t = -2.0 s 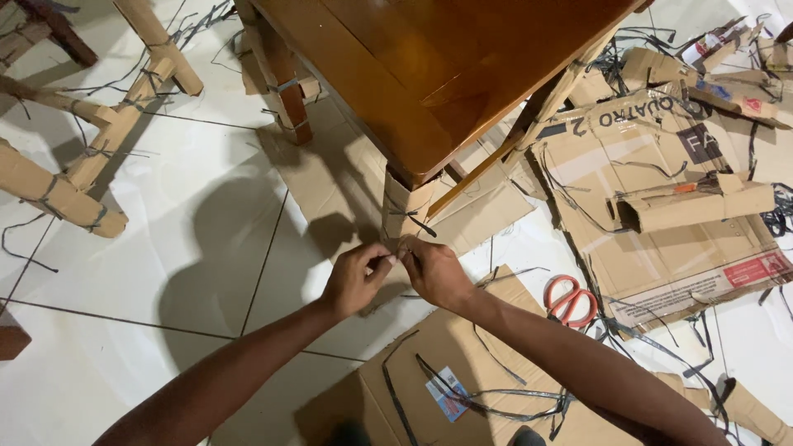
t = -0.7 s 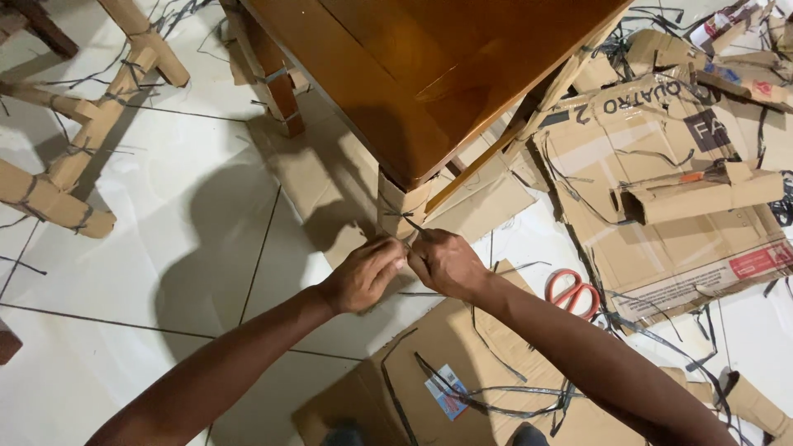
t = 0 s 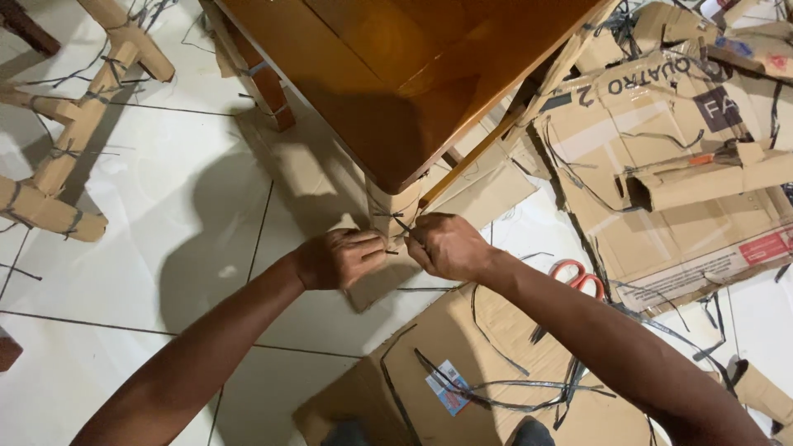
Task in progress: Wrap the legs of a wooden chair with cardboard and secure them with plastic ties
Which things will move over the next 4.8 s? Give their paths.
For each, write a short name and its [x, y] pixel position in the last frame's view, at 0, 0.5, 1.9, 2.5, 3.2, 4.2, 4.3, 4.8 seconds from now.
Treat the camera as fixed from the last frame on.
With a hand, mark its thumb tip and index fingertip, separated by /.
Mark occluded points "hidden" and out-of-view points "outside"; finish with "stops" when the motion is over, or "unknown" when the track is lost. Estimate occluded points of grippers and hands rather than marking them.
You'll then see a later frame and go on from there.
black plastic tie: [396, 245] [397, 246] [371, 278] [375, 269] [372, 268] [367, 259] stops
left hand: [384, 261]/[374, 262] [375, 257]/[382, 252] [377, 245]/[386, 241] [379, 240]/[381, 242] [378, 244]/[379, 242] [380, 244]/[380, 242] [382, 245]/[380, 244] [376, 246]/[377, 242]
right hand: [405, 245]/[426, 254] [407, 252]/[422, 263] [389, 247]/[384, 247] [394, 240]/[397, 239] [389, 246]/[389, 245] stops

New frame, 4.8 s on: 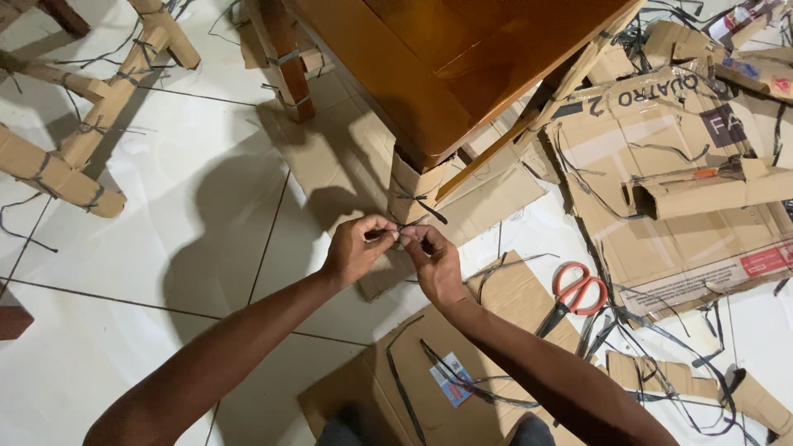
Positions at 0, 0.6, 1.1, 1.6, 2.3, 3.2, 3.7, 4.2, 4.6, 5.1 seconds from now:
varnished wooden chair with cardboard-wrapped legs: [440, 50] [440, 50] [440, 50] [440, 50] [434, 39] [387, 32] [377, 32] [379, 16] stops
black plastic tie: [401, 230] [410, 233] [414, 236] [418, 239] [361, 222] [361, 222] [361, 222] hidden hidden hidden
left hand: [393, 234]/[395, 231] [390, 222]/[388, 216] [395, 224]/[392, 224] [399, 225]/[394, 226] [420, 216]/[387, 182] [362, 205]/[352, 185] [345, 214]/[319, 189] [404, 311]/[403, 305] [474, 289]/[476, 285] [525, 310]/[528, 304]
right hand: [403, 239]/[404, 234] [422, 241]/[429, 232] [425, 250]/[428, 255] [418, 251]/[427, 263] [465, 199]/[471, 166] [419, 182]/[425, 175] [405, 204]/[409, 187] [494, 281]/[482, 253] [577, 335]/[563, 309] [590, 349]/[581, 344]

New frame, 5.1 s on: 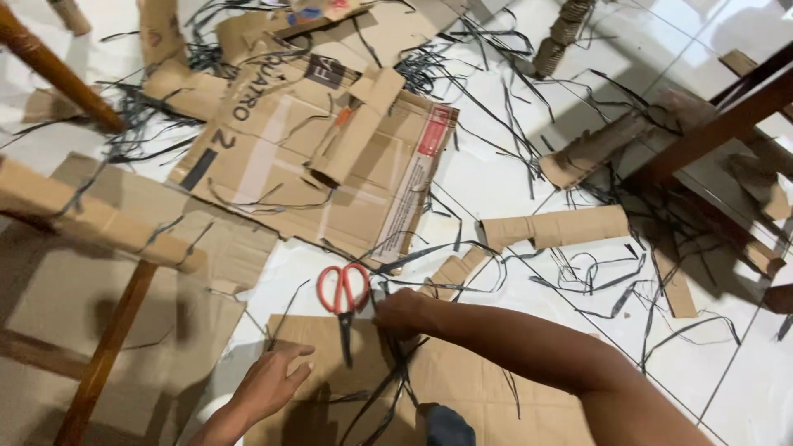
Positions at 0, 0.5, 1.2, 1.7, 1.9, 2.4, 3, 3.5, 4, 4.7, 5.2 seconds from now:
curled brown cardboard strip: [595, 149] [595, 149] [595, 149] [595, 149] [595, 149] [587, 151] [447, 170] [302, 205] [184, 311] [235, 412] [264, 406]
left hand: [308, 366]/[313, 351] [330, 350]/[330, 335] [414, 279]/[419, 266] [471, 249]/[485, 225] [481, 253]/[496, 224] [483, 251]/[495, 228] [405, 206]/[415, 192] [250, 201]/[247, 228] [71, 324]/[81, 310] outside outside
right hand: [388, 325]/[384, 324] [322, 305]/[321, 303] [471, 244]/[478, 215] [549, 212]/[558, 201] [560, 195]/[571, 186] [556, 194]/[559, 184] [447, 207]/[436, 194] [340, 242]/[349, 190] [248, 350]/[231, 296] [270, 426]/[229, 390] [261, 434]/[261, 404]

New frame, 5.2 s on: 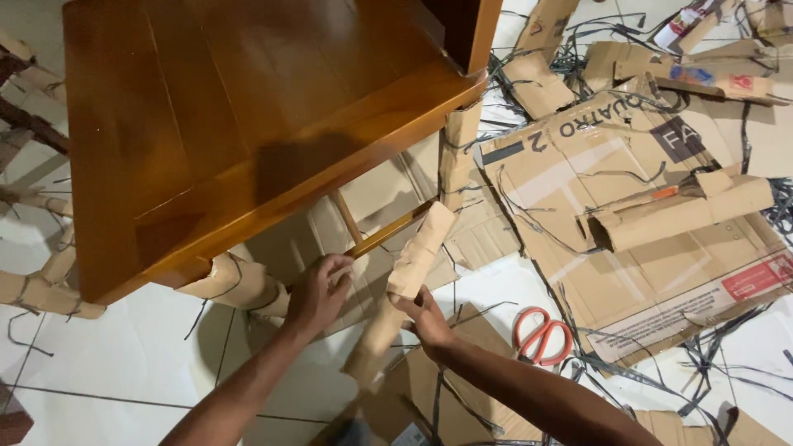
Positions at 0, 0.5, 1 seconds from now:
curled brown cardboard strip: [403, 287] [370, 263] [374, 233]
left hand: [349, 275]/[349, 263] [349, 321]/[355, 313] [358, 287]/[359, 251]
right hand: [388, 297]/[399, 284] [382, 283]/[388, 250] [397, 283]/[407, 260]

